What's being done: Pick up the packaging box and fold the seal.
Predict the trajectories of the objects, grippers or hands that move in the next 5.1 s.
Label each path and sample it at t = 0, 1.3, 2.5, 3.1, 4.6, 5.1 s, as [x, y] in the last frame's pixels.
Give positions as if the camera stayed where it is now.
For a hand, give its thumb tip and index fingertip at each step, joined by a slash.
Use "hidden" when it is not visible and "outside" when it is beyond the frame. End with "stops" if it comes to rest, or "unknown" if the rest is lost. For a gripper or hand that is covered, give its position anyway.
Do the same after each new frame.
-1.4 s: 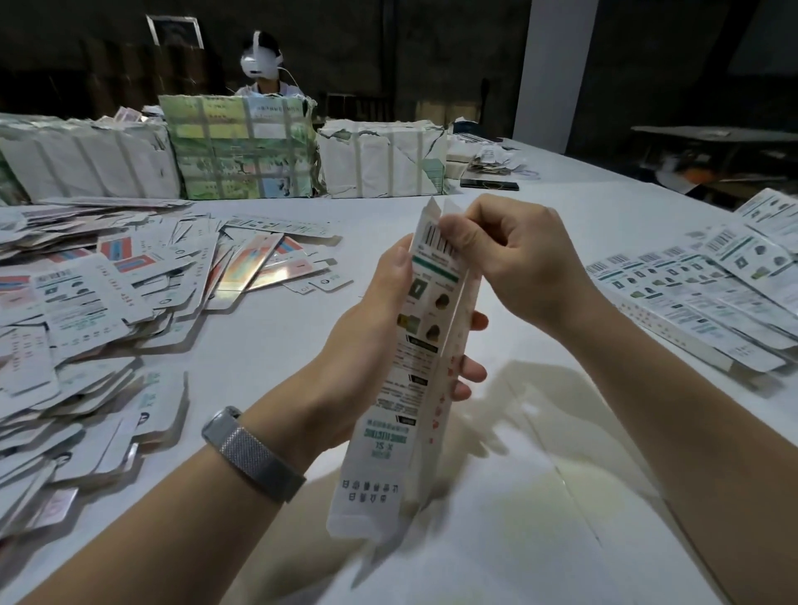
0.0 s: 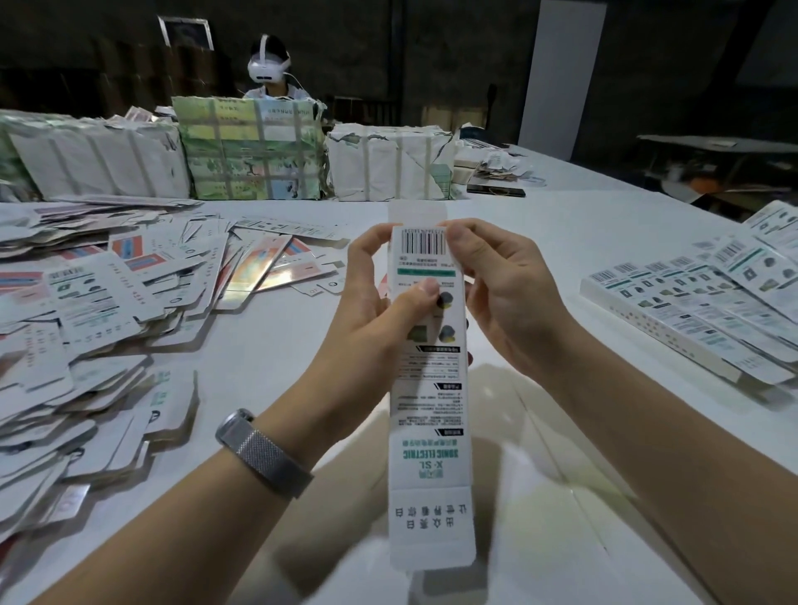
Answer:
white toothbrush packaging box: [430, 380] [423, 405] [401, 389] [449, 323] [611, 309] [611, 309]
white toothbrush packaging box: [95, 303] [95, 303] [95, 303] [95, 303] [95, 303] [131, 273]
left hand: [432, 288]/[413, 232] [450, 311]/[434, 213] [426, 286]/[419, 226] [430, 258]/[396, 187] [245, 309]/[236, 277] [221, 300]/[230, 272]
right hand: [452, 228]/[420, 246] [456, 240]/[449, 252] [450, 223]/[409, 233] [417, 284]/[420, 191] [382, 306]/[382, 307] [377, 327]/[365, 327]

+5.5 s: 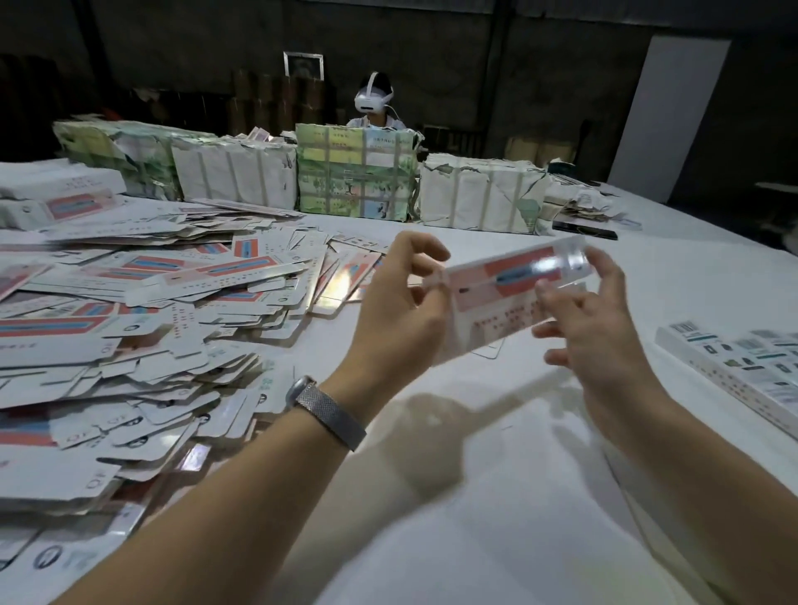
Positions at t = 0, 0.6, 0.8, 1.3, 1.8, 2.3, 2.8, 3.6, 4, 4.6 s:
white toothbrush packaging box: [499, 297] [507, 334] [500, 334] [517, 363] [537, 350] [507, 400] [501, 399] [523, 406] [533, 409] [550, 426]
left hand: [443, 275]/[451, 261] [515, 340]/[529, 276] [505, 303]/[506, 251] [493, 286]/[545, 327] [553, 318]/[499, 258] [521, 348]/[542, 289] [499, 288]/[555, 351] [497, 288]/[509, 258] [501, 291]/[513, 264] [522, 303]/[536, 255]
right hand: [542, 277]/[575, 237] [516, 302]/[544, 239] [504, 307]/[530, 241] [542, 273]/[541, 257] [553, 265]/[550, 219] [542, 290]/[527, 245] [538, 274]/[543, 308] [549, 272]/[549, 255] [548, 276]/[525, 273] [555, 275]/[548, 283]

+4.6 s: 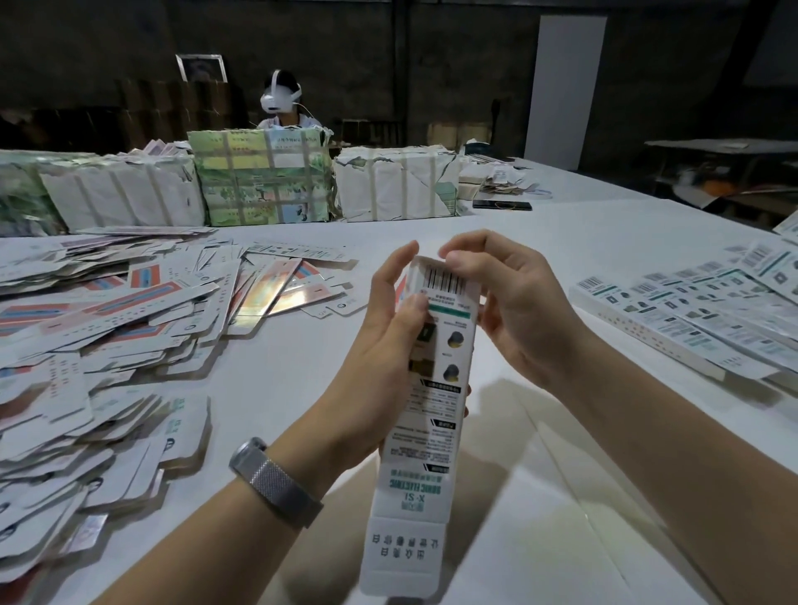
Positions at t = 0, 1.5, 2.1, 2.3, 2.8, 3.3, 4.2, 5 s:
white toothbrush packaging box: [426, 418] hidden [588, 343] [602, 308] [667, 345] stops
white toothbrush packaging box: hidden hidden hidden hidden hidden hidden [214, 272] [380, 286]
left hand: [421, 290]/[425, 240] [397, 261]/[403, 219] [417, 299]/[437, 291] [406, 301]/[429, 297] [382, 319]/[385, 305] [222, 355]/[211, 320] [264, 300]/[261, 308] [350, 268]/[350, 271]
right hand: [448, 256]/[444, 265] [409, 285]/[420, 211] [513, 311]/[516, 294] [584, 300]/[582, 288] [502, 267]/[500, 262] [385, 330]/[372, 330] [383, 334]/[372, 338] [412, 299]/[425, 275]

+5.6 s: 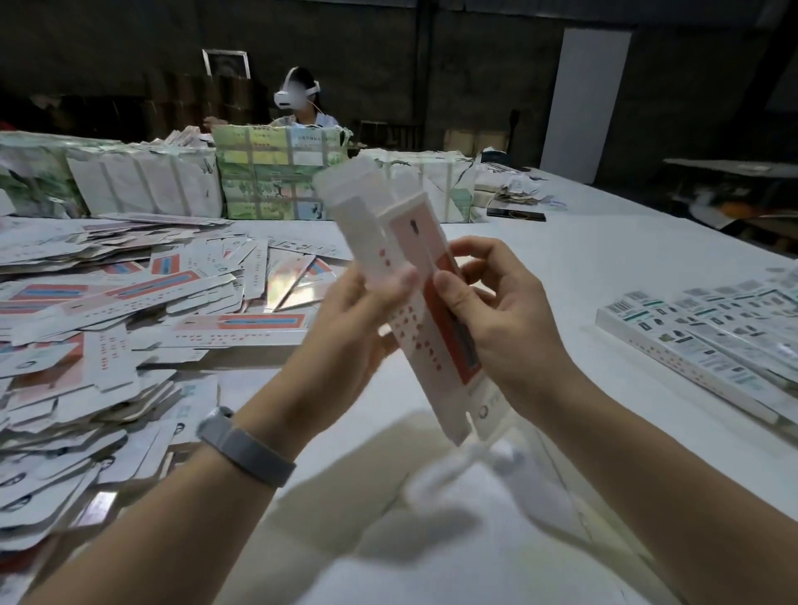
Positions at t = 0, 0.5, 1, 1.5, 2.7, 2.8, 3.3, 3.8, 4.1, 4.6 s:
white toothbrush packaging box: [424, 306] [416, 373] [430, 394] [423, 394] [448, 407] [445, 412] [440, 429] [438, 430] [430, 431] [426, 427]
left hand: [405, 271]/[425, 246] [401, 269]/[458, 283] [429, 274]/[491, 327] [447, 279]/[466, 298] [433, 296]/[419, 263] [432, 295]/[423, 263] [452, 320]/[443, 262] [457, 321]/[451, 256] [440, 307]/[444, 260] [431, 303]/[432, 273]
right hand: [435, 269]/[438, 253] [449, 264]/[455, 204] [453, 253]/[458, 279] [471, 231]/[483, 241] [455, 271]/[430, 269] [458, 270]/[435, 271] [450, 271]/[453, 284] [460, 269]/[451, 272] [460, 263]/[442, 270] [455, 262]/[430, 273]

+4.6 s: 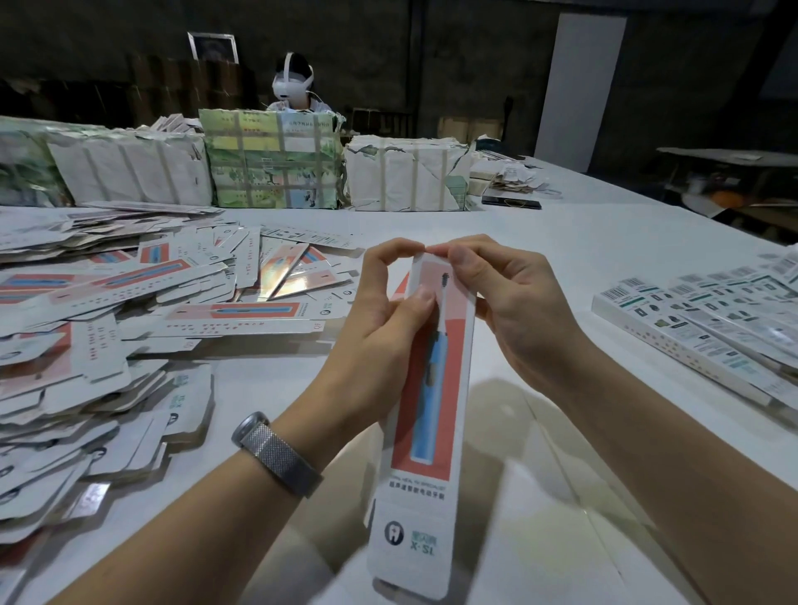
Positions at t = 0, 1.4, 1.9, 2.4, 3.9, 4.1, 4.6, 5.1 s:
white toothbrush packaging box: [426, 412] [745, 327] [724, 342] stops
white toothbrush packaging box: [234, 319] [234, 319] [234, 319] [320, 332] [421, 395] [427, 414] [440, 405] [440, 418]
left hand: [429, 288]/[430, 257] [415, 304]/[430, 289] [310, 305]/[293, 271] [305, 303]/[318, 302] [439, 286]/[441, 244] [446, 304]/[439, 230] [426, 287]/[426, 258] [436, 295]/[412, 226]
right hand: [453, 246]/[427, 258] [628, 268]/[629, 242] [395, 359]/[384, 352] [403, 340]/[390, 326] [474, 241]/[494, 272] [467, 248]/[492, 275] [441, 261]/[421, 246] [449, 278]/[459, 223]

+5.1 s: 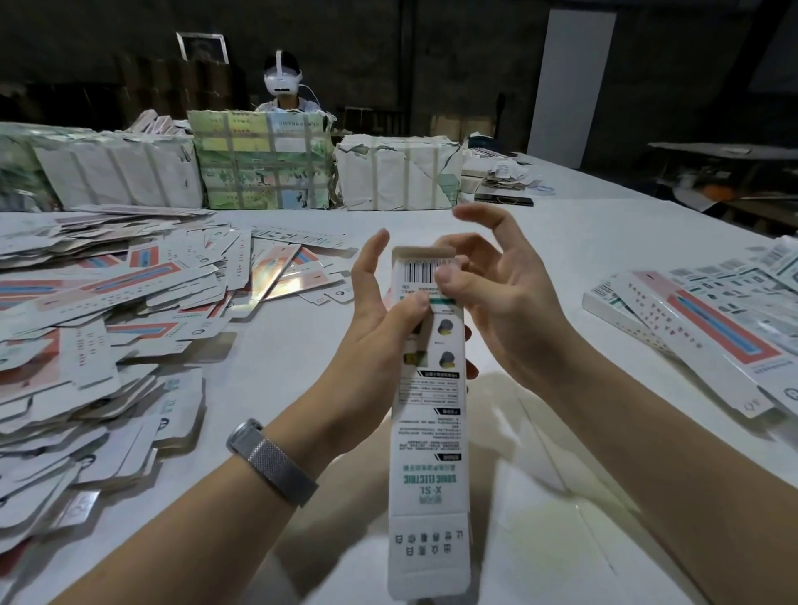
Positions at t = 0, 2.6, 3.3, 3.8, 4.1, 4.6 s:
white toothbrush packaging box: [429, 418] [450, 377] outside [751, 289] stops
left hand: [426, 294]/[399, 226] [397, 273]/[369, 242] [394, 297]/[427, 271] [396, 323]/[415, 303] [330, 323]/[336, 290] [264, 319]/[256, 301]
right hand: [438, 277]/[447, 222] [425, 253]/[414, 214] [687, 273]/[661, 249] [547, 196]/[526, 193] [386, 339]/[368, 331] [373, 349]/[346, 340]

